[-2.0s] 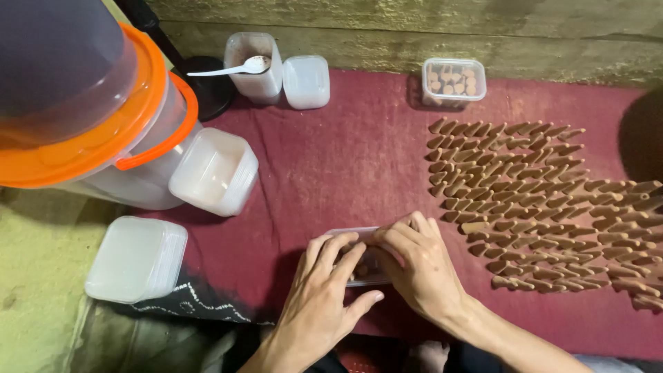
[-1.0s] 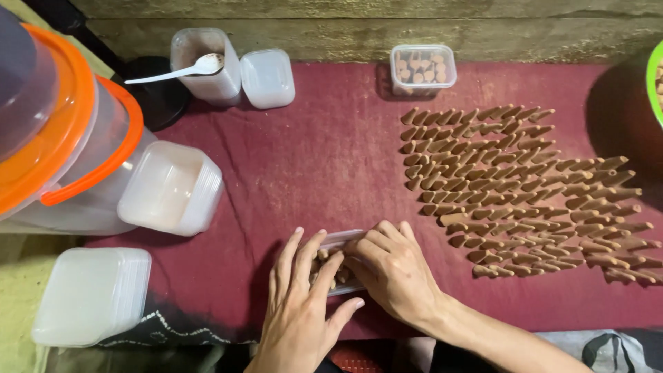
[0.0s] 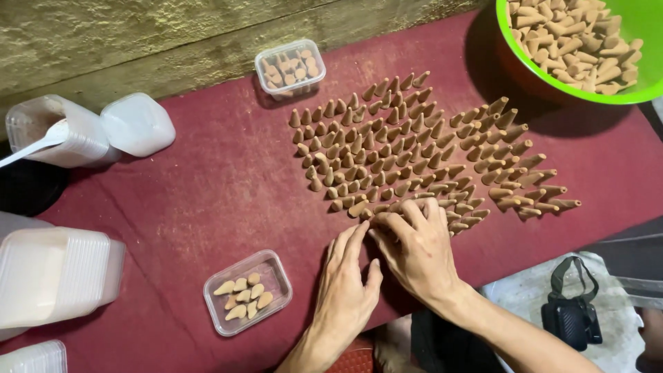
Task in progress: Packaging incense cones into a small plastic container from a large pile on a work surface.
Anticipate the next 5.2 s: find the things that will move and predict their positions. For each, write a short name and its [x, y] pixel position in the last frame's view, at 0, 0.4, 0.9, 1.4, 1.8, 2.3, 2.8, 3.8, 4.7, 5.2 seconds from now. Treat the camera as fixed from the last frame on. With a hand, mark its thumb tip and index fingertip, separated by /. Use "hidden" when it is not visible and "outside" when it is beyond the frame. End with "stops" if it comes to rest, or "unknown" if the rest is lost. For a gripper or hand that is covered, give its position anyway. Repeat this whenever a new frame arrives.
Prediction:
brown incense cone: [370, 225] [371, 227] [333, 258] [271, 293] [266, 293] [278, 293] [280, 296] [279, 297] hidden hidden
brown incense cone: [358, 208] [358, 208] [358, 208] [358, 208] [358, 208] [358, 208] [358, 208] [356, 210] [319, 256] [262, 283]
left hand: [374, 262]/[366, 220] [377, 269]/[367, 224] [349, 312]/[328, 263] [282, 339]/[258, 299] [279, 331]/[259, 297] [276, 325]/[267, 301] [278, 321]/[265, 301] [362, 254]/[352, 214] [328, 301]/[311, 256] [285, 327]/[260, 287]
right hand: [371, 230]/[378, 216] [371, 230]/[375, 222] [341, 274]/[343, 262] [271, 307]/[268, 299] [267, 302]/[269, 296] [282, 305]/[283, 298] [294, 303]/[285, 291] [369, 213]/[381, 207] [320, 266]/[324, 258] [263, 299]/[264, 288]

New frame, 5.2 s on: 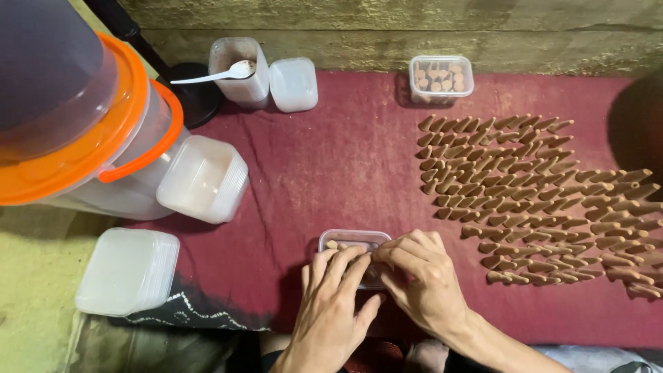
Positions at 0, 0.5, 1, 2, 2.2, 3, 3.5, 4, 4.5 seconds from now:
left hand: [378, 299]/[370, 254] [375, 301]/[365, 258] [378, 300]/[367, 258] [381, 301]/[363, 259] [381, 299]/[362, 257] [379, 299]/[361, 256] [381, 298]/[364, 254] [381, 299]/[365, 264] [425, 282]/[408, 252]
right hand: [372, 266]/[375, 257] [368, 268]/[371, 265] [372, 267]/[377, 265] [379, 267]/[373, 267] [385, 266]/[373, 267] [370, 266]/[371, 265] [372, 266]/[374, 268] [373, 268]/[378, 266] [429, 256]/[433, 247]

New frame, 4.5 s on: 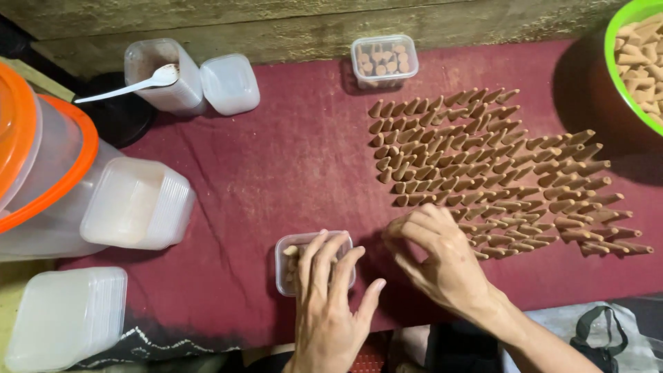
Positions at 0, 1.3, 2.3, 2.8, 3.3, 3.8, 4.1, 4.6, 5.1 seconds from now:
brown incense cone: hidden [385, 235] [328, 247] stops
left hand: [382, 277]/[361, 250] [432, 302]/[394, 241] [351, 307]/[327, 251] [351, 304]/[331, 254] [420, 299]/[406, 259] [453, 287]/[452, 253] [478, 281]/[473, 257] [584, 288]/[574, 285] [587, 240]/[592, 232]
right hand: [386, 249]/[389, 239] [398, 252]/[403, 238] [336, 257]/[341, 253] [338, 261]/[348, 256] [407, 258]/[412, 245] [468, 264]/[471, 251] [481, 267]/[487, 253] [590, 249]/[595, 249] [583, 242]/[597, 234]

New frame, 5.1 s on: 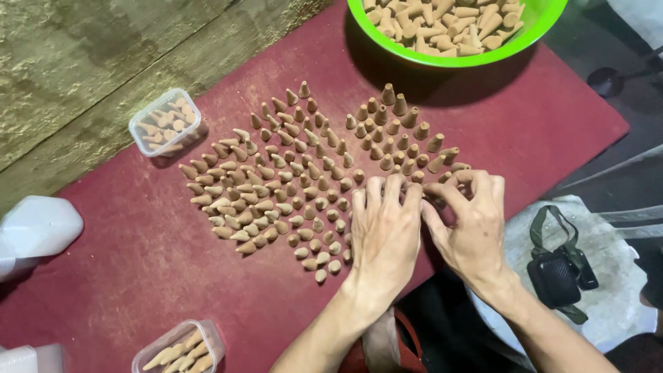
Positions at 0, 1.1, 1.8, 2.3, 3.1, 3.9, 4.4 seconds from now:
small clear plastic container: [178, 352] [178, 352] [178, 352] [178, 352] [178, 352] [173, 365] [187, 356]
large brown incense cone: [427, 195] [326, 310] outside outside hidden outside hidden
left hand: [410, 205]/[414, 192] [292, 332]/[286, 328] outside outside outside outside outside
right hand: [420, 201]/[428, 187] [318, 326]/[316, 303] outside outside outside outside outside

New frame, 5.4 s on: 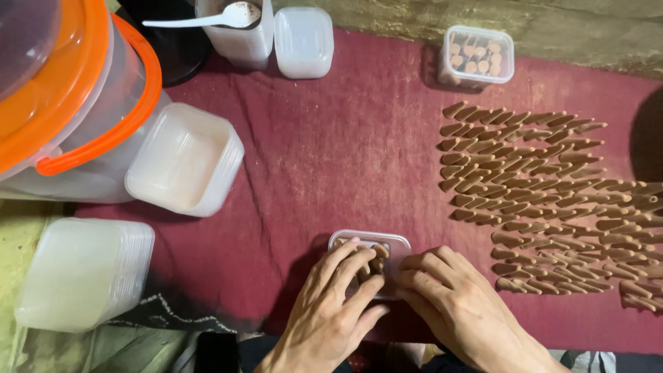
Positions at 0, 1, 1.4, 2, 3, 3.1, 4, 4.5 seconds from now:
large brown incense cone: hidden [641, 289] [641, 289] [649, 304] [552, 319] [520, 321] [404, 274] [395, 268]
left hand: [384, 303]/[381, 279] [563, 343]/[557, 306] outside outside [595, 341]/[572, 323] [551, 339]/[535, 329] [402, 300]/[401, 272] [398, 310]/[395, 266]
right hand: [397, 294]/[393, 282] [565, 310]/[575, 290] outside [651, 310]/[653, 305] [561, 345]/[565, 318] [532, 351]/[535, 322] [408, 288]/[405, 272] [402, 282]/[393, 271]

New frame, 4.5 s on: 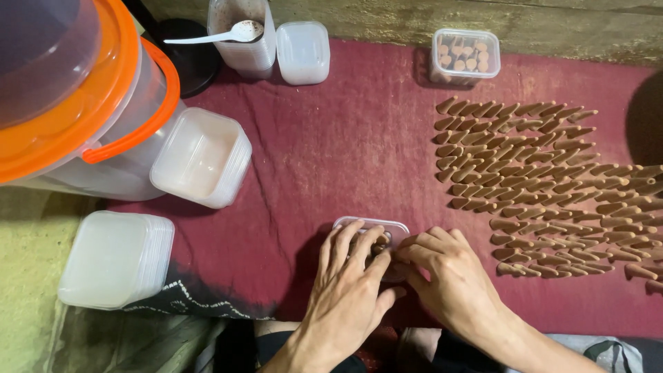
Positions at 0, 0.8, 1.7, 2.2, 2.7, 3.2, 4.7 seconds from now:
small clear plastic container: [370, 249] [369, 249] [367, 248] [367, 248] [367, 247] [365, 247] [396, 254]
large brown incense cone: [395, 256] hidden hidden hidden hidden hidden [427, 248]
left hand: [396, 292]/[391, 251] [389, 289]/[386, 254] [388, 287]/[385, 251] [389, 287]/[385, 252] [388, 286]/[384, 251] [387, 284]/[386, 256] [411, 295]/[427, 253]
right hand: [401, 268]/[392, 258] [395, 265]/[391, 256] [412, 263]/[389, 251] [409, 260]/[392, 251] [404, 260]/[392, 248] [407, 260]/[391, 244] [436, 284]/[452, 281]

